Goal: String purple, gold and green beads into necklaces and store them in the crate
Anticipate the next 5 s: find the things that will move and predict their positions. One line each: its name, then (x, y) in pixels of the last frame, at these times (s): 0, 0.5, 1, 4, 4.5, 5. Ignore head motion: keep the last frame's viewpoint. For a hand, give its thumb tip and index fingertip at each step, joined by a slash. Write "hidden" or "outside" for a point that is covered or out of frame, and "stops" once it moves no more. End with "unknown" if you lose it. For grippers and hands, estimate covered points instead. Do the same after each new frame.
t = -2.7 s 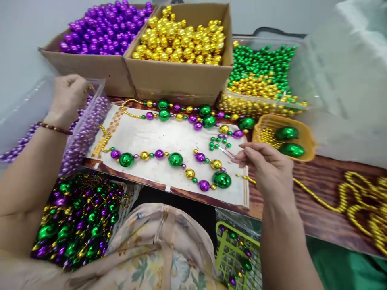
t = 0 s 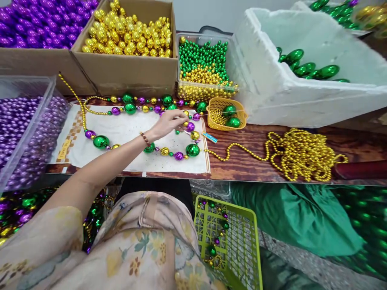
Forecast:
large green bead: (229, 111) (229, 111) (229, 111) (229, 111) (224, 108) (217, 103)
purple, gold and green bead necklace in progress: (150, 147) (153, 155) stops
left hand: (187, 119)/(187, 123) (155, 139)/(157, 143) (150, 134)/(151, 137) (176, 130)/(177, 123) (234, 110)/(239, 108) (219, 93)/(222, 97)

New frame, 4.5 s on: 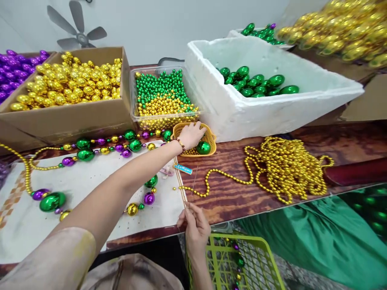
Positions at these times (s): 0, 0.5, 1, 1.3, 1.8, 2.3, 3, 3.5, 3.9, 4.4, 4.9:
large green bead: (181, 138) (170, 139) (115, 152) (113, 156) (103, 169) (99, 168) (98, 168) (97, 174) (90, 167) (96, 169) (103, 177)
long beading needle: (183, 197) (181, 197) (132, 183) (130, 186) (130, 187) (127, 188) (132, 190) (128, 192) (124, 190) (128, 191) (128, 191)
left hand: (198, 136)/(203, 132) (165, 131)/(174, 131) (109, 147)/(118, 148) (106, 149)/(114, 151) (95, 168)/(107, 155) (90, 165)/(101, 154) (87, 164)/(99, 154) (85, 172)/(100, 158) (81, 162)/(92, 154) (85, 164)/(100, 154) (95, 174)/(108, 161)
right hand: (188, 210)/(184, 205) (179, 210)/(175, 206) (142, 215)/(137, 211) (137, 214)/(133, 211) (133, 204)/(129, 203) (132, 206)/(129, 204) (136, 209)/(133, 209) (130, 204)/(127, 206) (129, 208)/(126, 208) (132, 208)/(130, 209) (130, 203)/(126, 204)

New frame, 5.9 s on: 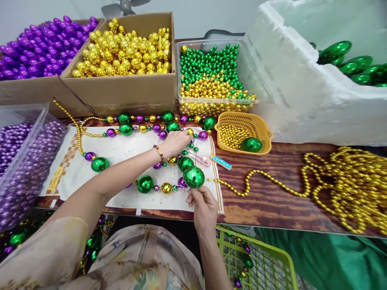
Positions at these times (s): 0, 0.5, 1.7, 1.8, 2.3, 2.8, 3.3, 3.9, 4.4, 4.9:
large green bead: (194, 177) (187, 176) (176, 174) (174, 176) (175, 173) (176, 171) (177, 169) (172, 171) (170, 167) (170, 167)
long beading needle: (195, 161) (181, 157) hidden hidden hidden hidden (170, 149) (164, 150) (168, 150) (166, 144)
small light purple bead: hidden (172, 136) (174, 163) (173, 165) (172, 161) (172, 157) (171, 153) (166, 156) (168, 152) (168, 151)
medium gold bead: hidden hidden hidden hidden hidden hidden (155, 122) (152, 129) (158, 139) (167, 140)
left hand: (185, 140)/(189, 141) (171, 133)/(177, 132) (145, 66)/(150, 68) (145, 58)/(150, 58) (156, 59)/(160, 57) (163, 45)/(165, 46) (151, 112)/(157, 116) (148, 120)/(152, 125) (154, 133)/(161, 130) (164, 131)/(170, 130)
right hand: (193, 188)/(191, 192) (190, 188)/(189, 194) (178, 179)/(175, 187) (178, 179)/(175, 189) unknown

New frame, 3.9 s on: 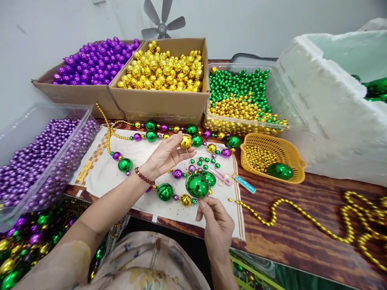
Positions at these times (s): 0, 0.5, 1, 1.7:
large green bead: (197, 185) (195, 180) (196, 180) (193, 177)
long beading needle: (190, 163) (194, 163) (195, 157) (251, 166)
small light purple bead: (192, 168) (194, 166) (195, 165) (209, 172)
medium gold bead: (186, 142) (194, 153) (196, 153) (223, 171)
left hand: (184, 133)/(185, 138) (193, 147)/(196, 144) (197, 146)/(200, 145) (236, 169)/(233, 169)
right hand: (201, 199)/(198, 206) (197, 194)/(194, 200) (196, 192)/(192, 197) (256, 158)/(253, 163)

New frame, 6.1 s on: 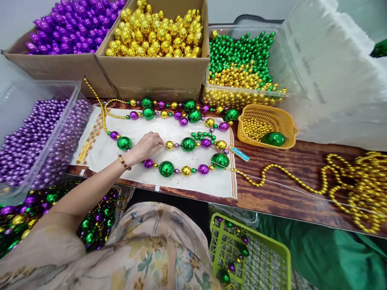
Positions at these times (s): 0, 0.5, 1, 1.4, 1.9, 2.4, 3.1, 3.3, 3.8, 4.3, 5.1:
long beading needle: hidden hidden (283, 181) (295, 145) (254, 145) (206, 151) (196, 151) (196, 148) (206, 147) (204, 148) (197, 141)
medium gold bead: (169, 145) (159, 141) stops
small green bead: hidden hidden hidden hidden hidden (191, 118) (184, 123) (194, 143) (208, 159) (206, 158) (202, 158)
medium purple bead: (183, 122) (183, 122) (183, 122) (183, 122) hidden hidden hidden hidden hidden (188, 117) (193, 114)
left hand: (163, 144)/(163, 148) (154, 140)/(154, 144) (157, 134)/(156, 137) (180, 121)/(183, 119) (193, 135)/(194, 137) (191, 113)/(195, 115) (185, 118)/(188, 121) (190, 133)/(191, 138) (185, 123)/(185, 121) (190, 120)/(190, 113) (190, 107)/(195, 108)

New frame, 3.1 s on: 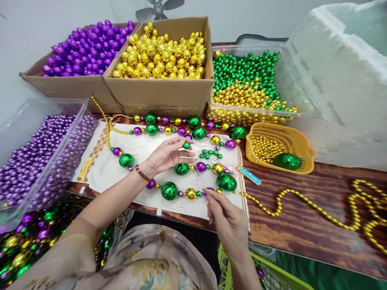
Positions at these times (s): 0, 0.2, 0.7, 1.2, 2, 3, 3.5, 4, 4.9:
long beading needle: (200, 176) (200, 171) (211, 171) (209, 172) (201, 164) (211, 157) (224, 155) (227, 157) (202, 146)
small green bead: (187, 146) (198, 168) (214, 186) (212, 184) (207, 183) (212, 177) (222, 175) (226, 176) (212, 174)
medium purple bead: hidden hidden hidden (191, 136) (196, 136) (213, 166) (223, 164) (226, 166) (208, 162)
left hand: (188, 141)/(191, 144) (194, 157)/(195, 160) (188, 141)/(188, 138) (193, 140)/(194, 132) (194, 130)/(199, 131) (216, 166)/(220, 160) (227, 101)/(233, 102) unknown
right hand: (209, 198)/(201, 192) (210, 196)/(202, 192) (215, 195)/(209, 193) (215, 194)/(208, 193) (209, 194)/(203, 190) (211, 183)/(209, 184) (224, 180)/(220, 181) (227, 181)/(223, 183) (213, 179)/(210, 183)

